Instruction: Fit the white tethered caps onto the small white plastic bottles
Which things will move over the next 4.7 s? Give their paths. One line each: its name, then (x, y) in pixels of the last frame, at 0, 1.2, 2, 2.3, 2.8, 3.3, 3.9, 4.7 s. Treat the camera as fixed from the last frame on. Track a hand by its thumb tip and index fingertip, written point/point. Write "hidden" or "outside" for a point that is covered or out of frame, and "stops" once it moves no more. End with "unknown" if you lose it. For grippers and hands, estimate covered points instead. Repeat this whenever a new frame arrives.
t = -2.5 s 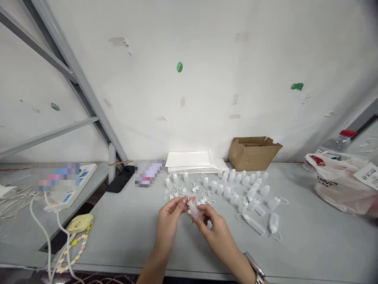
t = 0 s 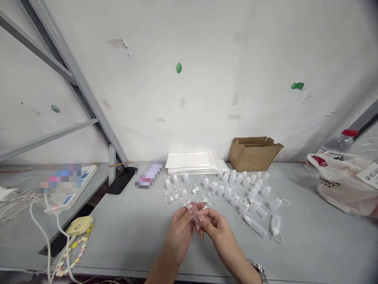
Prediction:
small translucent white plastic bottle: (196, 215) (193, 212) (193, 214) (193, 217) (194, 215) (195, 215) (194, 217) (208, 205)
left hand: (193, 205)/(199, 207) (186, 199)/(195, 204) (182, 197)/(196, 196) (188, 202)/(198, 204) (188, 202)/(196, 202) (191, 203)/(202, 205) (189, 205)/(199, 204) (172, 199)/(172, 199)
right hand: (197, 214)/(197, 224) (195, 213)/(191, 218) (199, 210)/(190, 224) (199, 213)/(188, 228) (192, 216)/(189, 216) (194, 215)/(191, 225) (196, 213)/(189, 225) (210, 207)/(204, 213)

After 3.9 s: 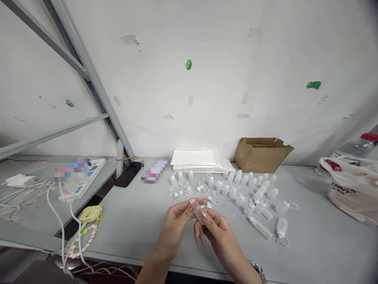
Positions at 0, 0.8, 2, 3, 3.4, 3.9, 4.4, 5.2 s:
small translucent white plastic bottle: (199, 214) (213, 203) (205, 215) (202, 215) (201, 210) (200, 212) (201, 210) (201, 217)
white tethered cap: hidden (175, 194) (195, 206) (194, 207) (194, 204) (192, 205) (194, 204) (195, 208)
left hand: (195, 202)/(204, 201) (176, 195)/(176, 195) (196, 203)/(198, 204) (195, 205)/(199, 206) (193, 198)/(196, 199) (192, 199)/(195, 200) (193, 200)/(195, 197) (197, 205)/(200, 206)
right hand: (202, 210)/(194, 221) (215, 204)/(209, 210) (203, 221)/(201, 220) (208, 206)/(206, 227) (201, 216)/(201, 212) (200, 215)/(200, 207) (201, 214)/(202, 211) (207, 207)/(202, 233)

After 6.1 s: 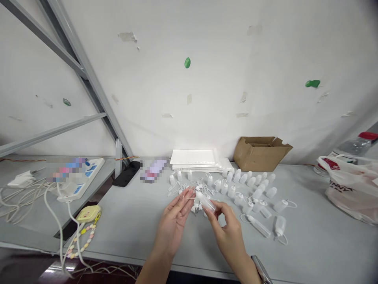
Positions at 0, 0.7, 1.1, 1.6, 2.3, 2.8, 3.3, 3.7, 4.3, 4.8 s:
small translucent white plastic bottle: (207, 203) (203, 213) (204, 214) (203, 213) (203, 214) (212, 228) (310, 227) (301, 216) (301, 214) (302, 212)
small translucent white plastic bottle: (271, 192) (271, 192) (271, 192) (271, 192) (271, 192) (271, 192) (271, 192) (271, 192) (273, 191) (240, 220)
white tethered cap: (198, 194) (192, 206) (193, 207) (193, 206) (195, 208) (209, 217) (316, 223) (304, 211) (306, 211) (308, 209)
left hand: (184, 196)/(188, 188) (186, 196)/(191, 190) (186, 197)/(192, 190) (184, 193)/(194, 188) (192, 200)/(200, 202) (207, 210)/(215, 208) (195, 202)/(194, 194) (191, 202)/(191, 197) (190, 217)/(192, 212) (175, 199)/(175, 196)
right hand: (207, 210)/(208, 206) (204, 217)/(204, 222) (205, 220)/(204, 220) (204, 217)/(201, 224) (206, 216)/(203, 224) (210, 232)/(205, 233) (300, 221)/(308, 233) (300, 218)/(306, 224) (269, 191)/(272, 192) (244, 217)/(243, 219)

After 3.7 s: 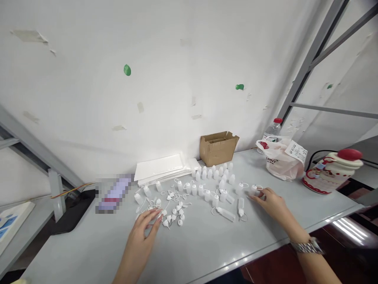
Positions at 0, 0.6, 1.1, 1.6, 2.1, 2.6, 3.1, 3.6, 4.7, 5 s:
small translucent white plastic bottle: (232, 179) (233, 178) (208, 217) (191, 229) (192, 217) (176, 213) (176, 212) (176, 215) (181, 214) (173, 220)
small translucent nozzle tip: hidden hidden hidden hidden (152, 201) (153, 198) (157, 205) (157, 206) (160, 203) (163, 204)
left hand: (159, 218)/(161, 212) (163, 235)/(165, 228) (144, 221)/(144, 217) (153, 208)/(158, 203) (153, 199)/(155, 200) (153, 198)/(156, 197) (158, 203)/(157, 203) (157, 203)/(159, 203) (157, 202)/(157, 202) (160, 201)/(162, 202)
right hand: (254, 194)/(258, 197) (230, 179)/(233, 179) (211, 213)/(211, 215) (194, 234)/(189, 230) (190, 221)/(189, 217) (177, 219)/(174, 214) (175, 216)/(174, 218) (175, 220)/(175, 222) (180, 218)/(178, 216) (172, 226)/(171, 223)

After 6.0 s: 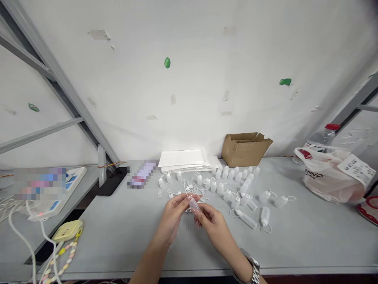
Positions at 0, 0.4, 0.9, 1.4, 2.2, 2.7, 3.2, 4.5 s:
small translucent white plastic bottle: (194, 206) (193, 207) (190, 208) (192, 214) (190, 210) stops
small translucent nozzle tip: (190, 198) (189, 201) (185, 204) (188, 205) (185, 203) (183, 201) stops
left hand: (191, 195)/(197, 197) (189, 197)/(196, 196) (185, 198)/(192, 198) (188, 201)/(194, 206) (184, 199)/(194, 198) (181, 198)/(188, 199) (183, 198)/(191, 199) (179, 199)/(188, 192)
right hand: (194, 208)/(190, 211) (195, 214)/(192, 206) (192, 209)/(189, 208) (195, 212)/(193, 222) (192, 213)/(191, 210) (189, 213)/(186, 210) (191, 222)/(187, 211) (195, 208)/(187, 222)

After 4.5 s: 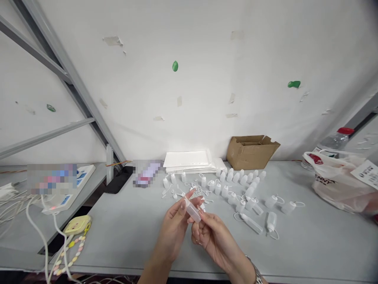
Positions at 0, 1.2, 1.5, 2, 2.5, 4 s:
small translucent nozzle tip: (186, 200) (190, 203) (189, 200) (189, 202) (189, 208) (191, 199)
left hand: (184, 199)/(193, 193) (195, 205)/(200, 205) (185, 199)/(197, 197) (190, 202)/(197, 199) (192, 204)/(199, 201) (176, 192)/(178, 194)
right hand: (200, 209)/(191, 223) (195, 218)/(191, 227) (199, 212)/(191, 224) (200, 212)/(192, 224) (193, 216)/(189, 226) (197, 213)/(195, 212)

